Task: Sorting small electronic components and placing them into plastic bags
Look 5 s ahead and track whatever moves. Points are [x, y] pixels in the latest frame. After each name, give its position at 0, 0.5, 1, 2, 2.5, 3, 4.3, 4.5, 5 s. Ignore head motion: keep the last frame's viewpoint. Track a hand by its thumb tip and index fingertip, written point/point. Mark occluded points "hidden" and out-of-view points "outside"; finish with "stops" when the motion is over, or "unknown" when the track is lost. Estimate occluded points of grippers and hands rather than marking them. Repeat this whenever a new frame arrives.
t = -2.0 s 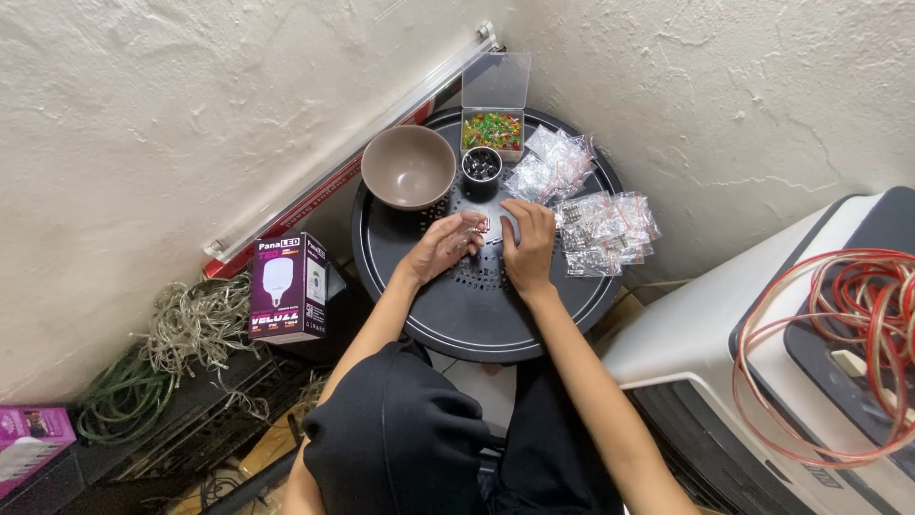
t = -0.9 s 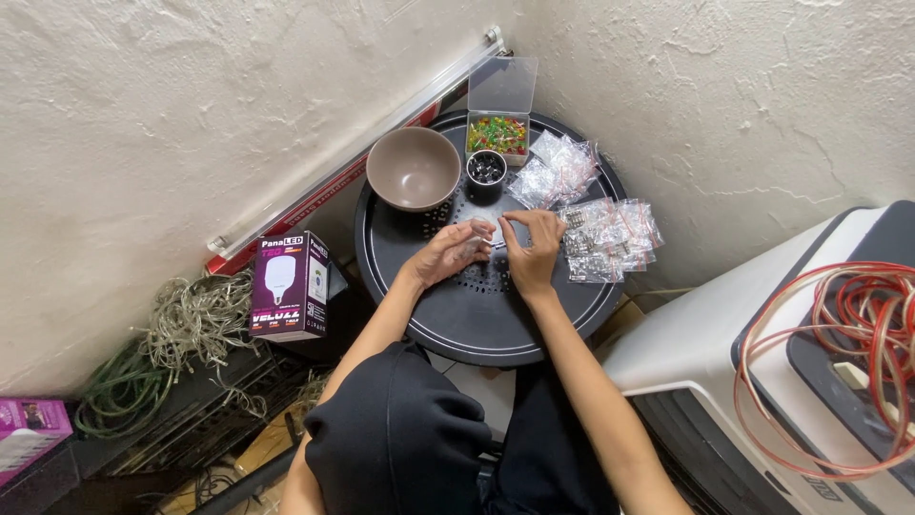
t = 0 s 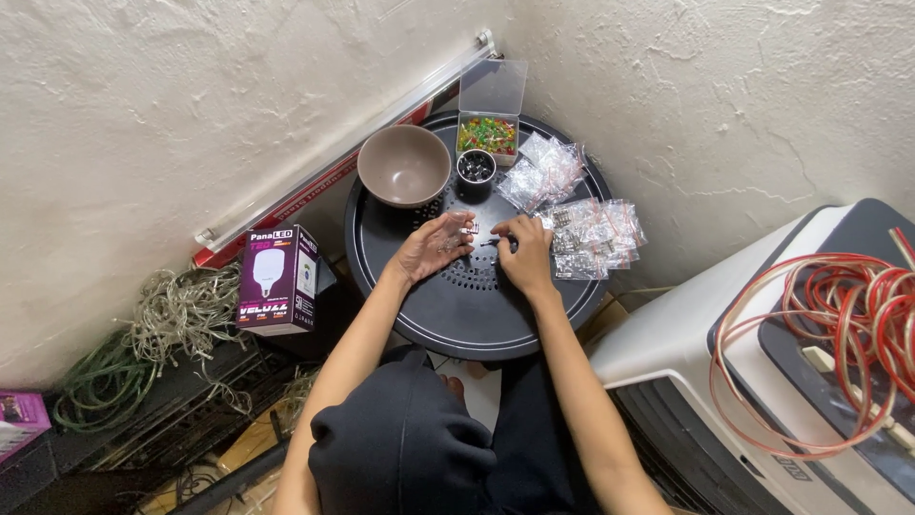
left hand: [444, 211]/[468, 215] [443, 211]/[471, 215] [448, 218]/[469, 217] [441, 211]/[465, 208] [458, 232]/[471, 225] [425, 206]/[450, 201] [442, 221]/[463, 215] [428, 214]/[451, 208] [433, 213]/[456, 208]
right hand: [502, 239]/[493, 237] [500, 274]/[498, 269] [478, 205]/[475, 197] [487, 229]/[485, 228] [474, 225]/[479, 220] [471, 230]/[473, 215] [488, 213]/[485, 203] [471, 235]/[475, 216] [473, 235]/[474, 224]

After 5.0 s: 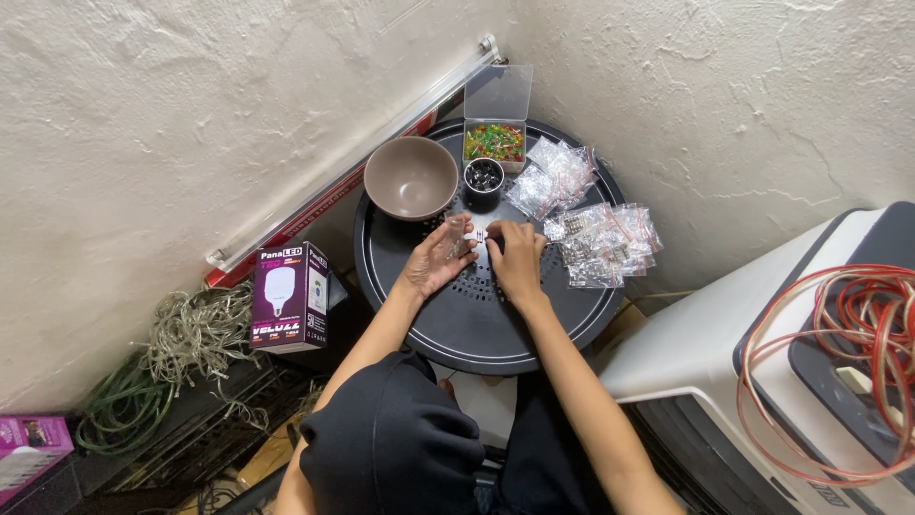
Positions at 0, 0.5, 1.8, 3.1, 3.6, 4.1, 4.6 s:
small clear zip bag: [453, 242] [472, 245] [454, 239] [454, 242] [463, 243] [468, 246] [471, 250]
left hand: [445, 222]/[468, 216] [466, 238]/[480, 230] [441, 217]/[468, 213] [441, 217]/[469, 214] [458, 228]/[476, 220] [467, 238]/[479, 226] [466, 237]/[482, 230]
right hand: [486, 242]/[487, 232] [477, 231]/[478, 226] [484, 245]/[487, 234] [478, 239]/[479, 227] [494, 217]/[500, 212] [490, 226]/[488, 221] [486, 236]/[471, 227]

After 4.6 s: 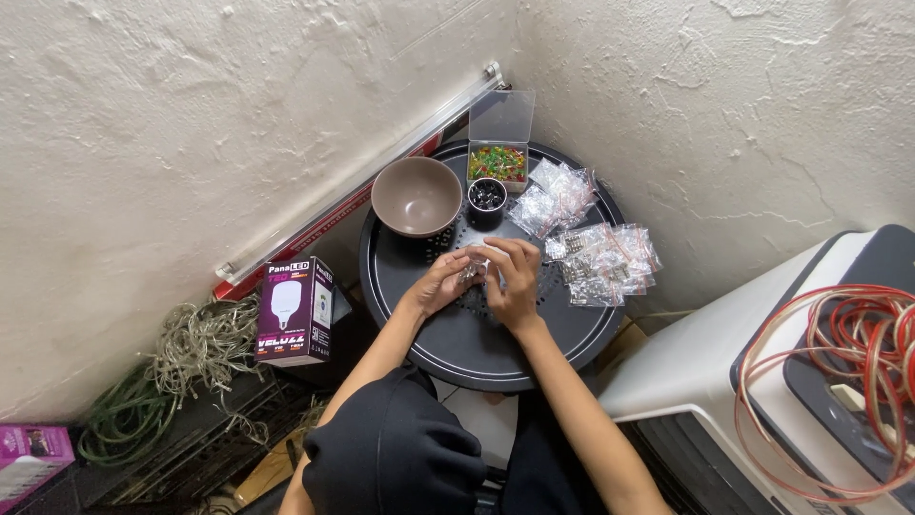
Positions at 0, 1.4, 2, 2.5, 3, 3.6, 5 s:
small clear zip bag: [475, 269] [489, 255] [491, 257] [492, 253] [497, 250] [497, 256] hidden
left hand: [469, 256]/[485, 250] [494, 246]/[494, 242] [493, 243]/[494, 241] [491, 236]/[493, 235] [495, 238]/[496, 238] [502, 241]/[500, 242] [467, 224]/[458, 206]
right hand: [489, 256]/[474, 247] [497, 245]/[497, 244] [504, 239]/[502, 240] [504, 239]/[504, 240] [506, 241]/[508, 241] [505, 244]/[506, 245] [481, 238]/[505, 203]

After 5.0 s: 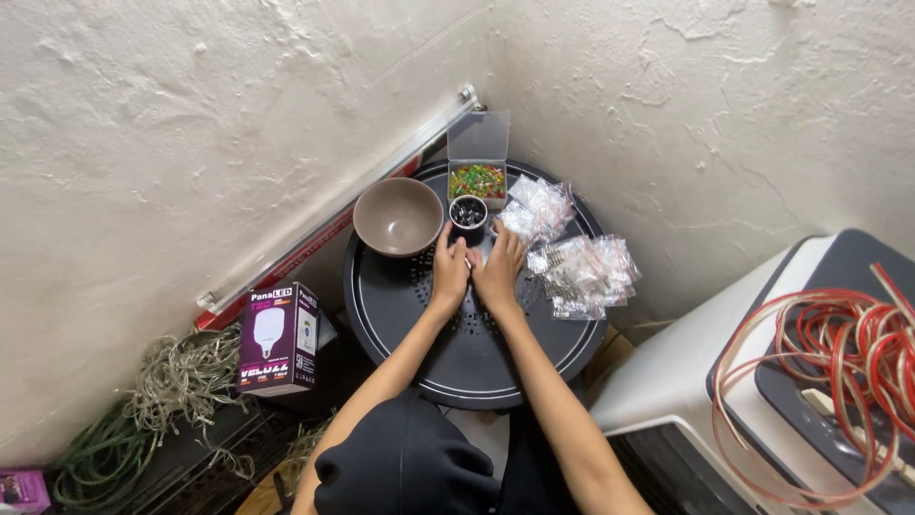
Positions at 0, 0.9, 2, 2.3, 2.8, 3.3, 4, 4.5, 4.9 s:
small black cup of components: [467, 217] [451, 255] [429, 282] [430, 280] [430, 276] [443, 270] [484, 231] [477, 225] [480, 221]
left hand: [458, 240]/[448, 223] [417, 259]/[423, 274] [394, 260]/[403, 275] [394, 261]/[404, 274] [399, 261]/[407, 276] [409, 261]/[415, 276] [465, 258]/[465, 236] [475, 267]/[460, 234] [432, 291]/[441, 286]
right hand: [472, 253]/[494, 218] [446, 274]/[465, 237] [434, 287]/[421, 264] [435, 286]/[422, 263] [439, 282]/[424, 261] [427, 283]/[442, 248] [461, 246]/[498, 219] [473, 245]/[497, 213] [444, 284]/[444, 280]

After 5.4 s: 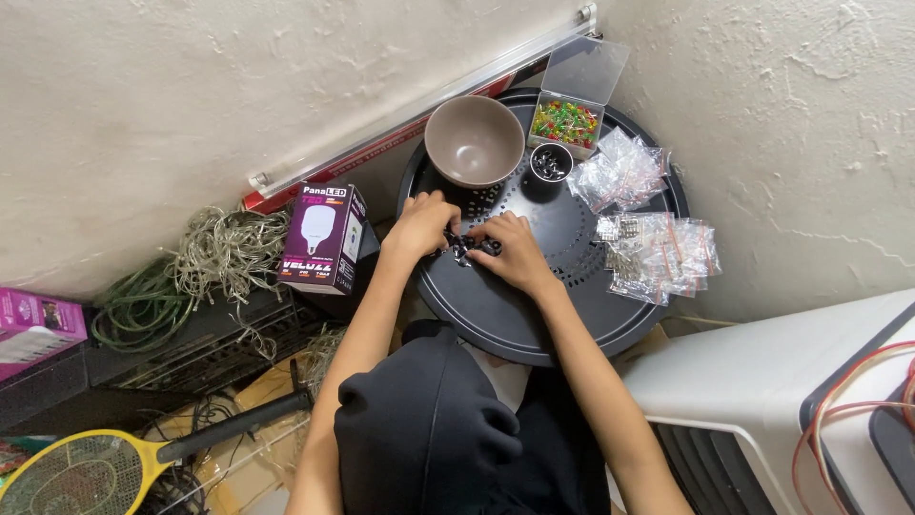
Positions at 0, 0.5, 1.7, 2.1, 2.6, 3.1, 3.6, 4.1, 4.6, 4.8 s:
left hand: [444, 250]/[451, 236] [448, 237]/[447, 231] [527, 234]/[518, 230] [562, 223]/[552, 223] [556, 236]/[560, 223] [565, 223]/[559, 226] [564, 225]/[563, 220] [552, 234]/[555, 228] [481, 227]/[479, 227] [454, 216]/[451, 213]
right hand: [465, 256]/[468, 236] [466, 244]/[464, 234] [547, 228]/[548, 225] [574, 231]/[575, 228] [579, 227]/[573, 219] [577, 227]/[574, 220] [576, 228]/[576, 217] [570, 225]/[571, 215] [499, 236]/[493, 233] [486, 243]/[471, 239]

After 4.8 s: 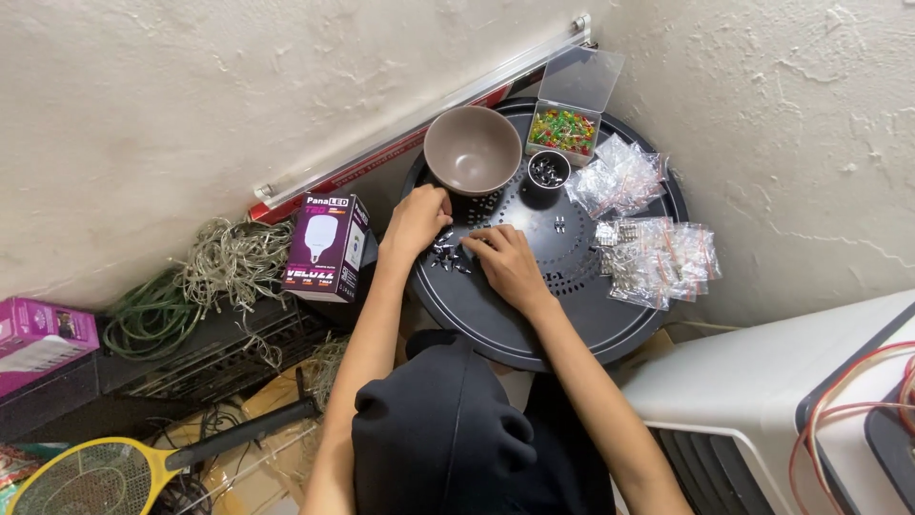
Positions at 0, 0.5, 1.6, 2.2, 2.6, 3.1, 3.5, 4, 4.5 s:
left hand: [447, 220]/[444, 217] [458, 225]/[451, 220] [517, 228]/[506, 223] [518, 225]/[506, 223] [517, 225]/[509, 225] [519, 238]/[508, 223] [527, 233]/[516, 222] stops
right hand: [478, 246]/[463, 242] [469, 246]/[468, 241] [529, 227]/[529, 224] [533, 230]/[534, 229] [535, 231]/[537, 227] [553, 228]/[551, 223] [562, 234]/[566, 218] [559, 234]/[562, 218] [554, 234]/[559, 218]

